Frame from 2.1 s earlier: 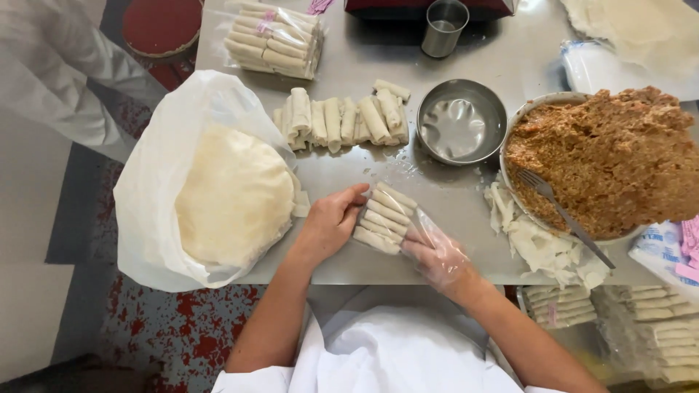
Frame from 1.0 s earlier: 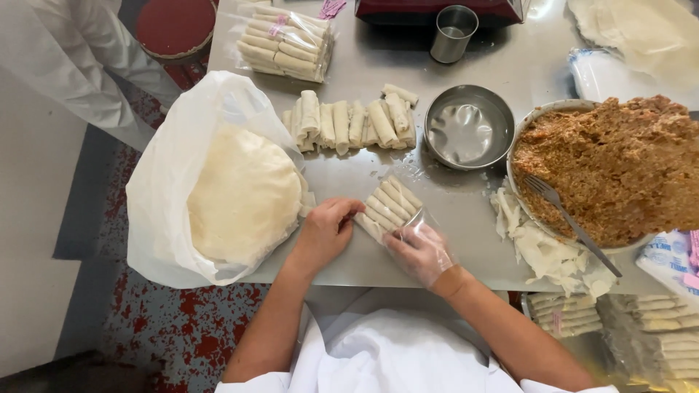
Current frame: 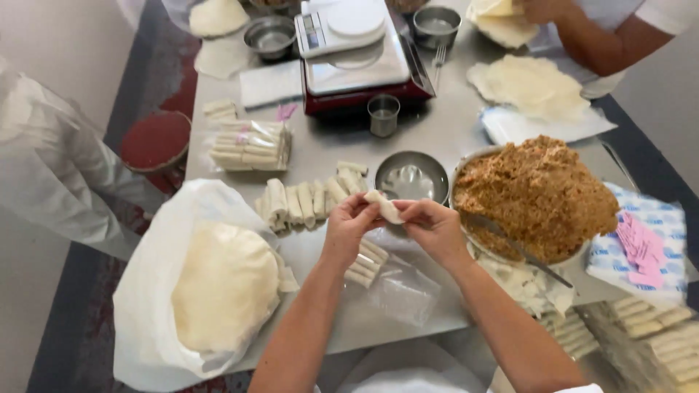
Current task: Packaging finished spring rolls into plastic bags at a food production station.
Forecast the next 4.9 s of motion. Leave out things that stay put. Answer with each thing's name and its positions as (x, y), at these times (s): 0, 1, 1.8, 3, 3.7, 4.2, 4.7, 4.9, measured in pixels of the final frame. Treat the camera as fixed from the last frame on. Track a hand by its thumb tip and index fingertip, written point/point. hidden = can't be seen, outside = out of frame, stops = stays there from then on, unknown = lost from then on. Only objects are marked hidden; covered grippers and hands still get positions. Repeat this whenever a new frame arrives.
single spring roll: (383, 206) (368, 205) (374, 206) (376, 213) (425, 254) (397, 294) (392, 295) (386, 292)
left hand: (378, 207)/(378, 197) (365, 204)/(362, 203) (365, 201)/(363, 207) (372, 211)/(370, 205) (352, 234)/(345, 240) (423, 316)/(408, 325) (423, 317)/(405, 322) (419, 318)/(408, 331)
right hand: (400, 226)/(400, 213) (376, 218)/(372, 203) (375, 224)/(376, 187) (382, 227)/(386, 194) (433, 269)/(430, 243) (417, 307)/(413, 297) (417, 303)/(411, 296) (405, 297)/(402, 290)

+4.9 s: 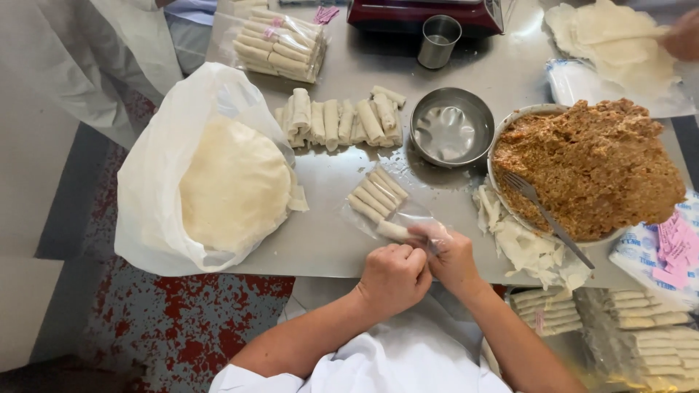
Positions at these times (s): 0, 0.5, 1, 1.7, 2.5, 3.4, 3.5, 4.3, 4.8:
clear plastic bag of spring rolls: (394, 211) (392, 209) (390, 210) (390, 217) (364, 210) (363, 201) stops
single spring roll: (394, 231) (379, 227) (376, 230) (362, 223) (332, 196) stops
bunch of spring rolls: (301, 110) (301, 110) (301, 110) (301, 110) (301, 110) (270, 100) (269, 103) (338, 110) (331, 108)
left hand: (426, 262)/(411, 272) (413, 265)/(402, 275) (406, 261)/(398, 267) (406, 273)/(396, 282) (329, 200)/(325, 203) (268, 96)/(266, 89) (269, 99)/(267, 90) (330, 107)/(332, 96) (332, 103)/(329, 93)
right hand: (415, 240)/(414, 232) (395, 233)/(397, 232) (410, 247)/(394, 241) (390, 243)/(398, 247) (389, 273)/(373, 266) (306, 107)/(309, 105) (303, 107)/(307, 103) (345, 111)/(354, 91) (371, 96)/(365, 84)

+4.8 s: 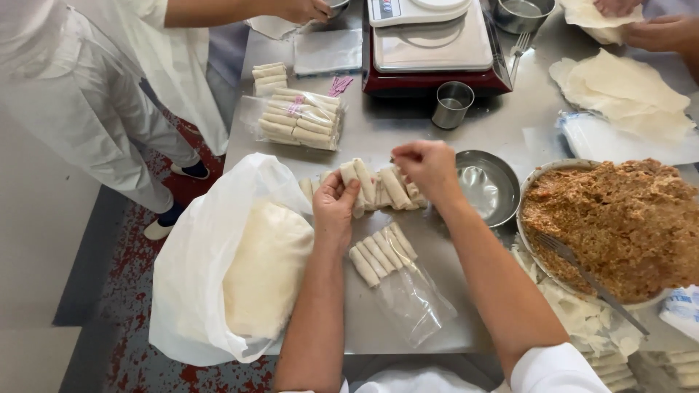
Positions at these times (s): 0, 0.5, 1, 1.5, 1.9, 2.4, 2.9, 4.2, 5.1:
bunch of spring rolls: (358, 181) (372, 188) (381, 183) (383, 188) (381, 184) (378, 184) (380, 185) (340, 188) (367, 187)
left hand: (359, 177)/(355, 167) (373, 186)/(367, 174) (371, 188)/(365, 172) (376, 189)/(370, 173) (376, 187)/(367, 170) (373, 184)/(367, 171) (387, 187)/(377, 178) (355, 180)/(346, 169) (387, 187)/(376, 178)
right hand: (395, 167)/(389, 155) (399, 184)/(398, 160) (395, 185)/(398, 169) (393, 198)/(400, 175) (394, 196)/(405, 172) (390, 194)/(401, 168) (382, 207)/(392, 173) (410, 159)/(405, 151) (388, 189)/(385, 163)

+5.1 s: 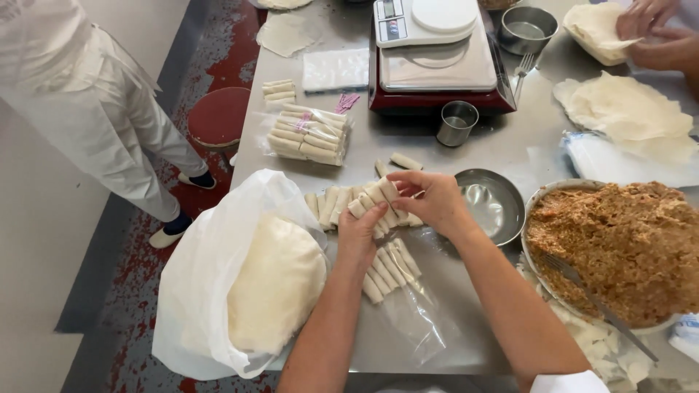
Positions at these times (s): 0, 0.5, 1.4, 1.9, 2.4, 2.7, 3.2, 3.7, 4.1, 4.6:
bunch of spring rolls: (374, 203) (375, 204) (377, 204) (378, 205) (352, 194) (374, 206) (381, 205) (402, 215) (450, 268) (465, 389)
left hand: (393, 203)/(383, 194) (398, 204)/(388, 194) (391, 201)/(380, 195) (393, 203)/(383, 197) (368, 199)/(354, 193) (390, 210)/(377, 201) (392, 209)/(376, 195) (386, 200)/(393, 198) (440, 255)/(438, 249) (425, 372)/(406, 378)
right hand: (394, 205)/(391, 180) (396, 211)/(391, 189) (401, 199)/(402, 180) (399, 212)/(400, 187) (400, 190)/(398, 184) (405, 193)/(413, 174) (406, 207)/(418, 180) (405, 241)/(429, 187) (434, 302)/(486, 248) outside/(471, 354)

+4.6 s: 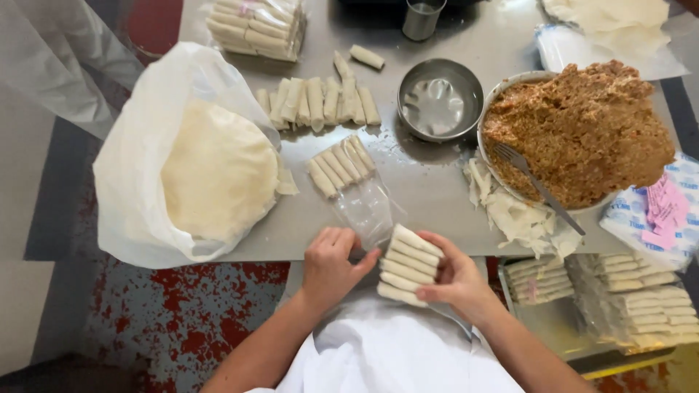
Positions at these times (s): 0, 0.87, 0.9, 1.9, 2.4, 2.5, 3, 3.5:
clear plastic bag of spring rolls: (356, 191) (368, 192) (368, 191) (361, 206) (364, 196) (362, 197) (361, 202) (366, 202)
bunch of spring rolls: (410, 265) (401, 224) (401, 223) (372, 230) (382, 215) (381, 215) (368, 221) (372, 219)
left hand: (373, 251)/(354, 256) (379, 248)/(377, 256) (379, 248)/(377, 256) (360, 275)/(347, 275) (398, 236)/(388, 226) (396, 230)/(388, 221) (364, 261)/(362, 273) (359, 267)/(357, 276)
right hand: (419, 298)/(419, 238) (406, 254)/(430, 213) (408, 252)/(431, 211) (410, 276)/(411, 240) (413, 241)/(424, 250) (413, 240)/(426, 251) (366, 247)/(381, 209) (399, 230)/(424, 240)

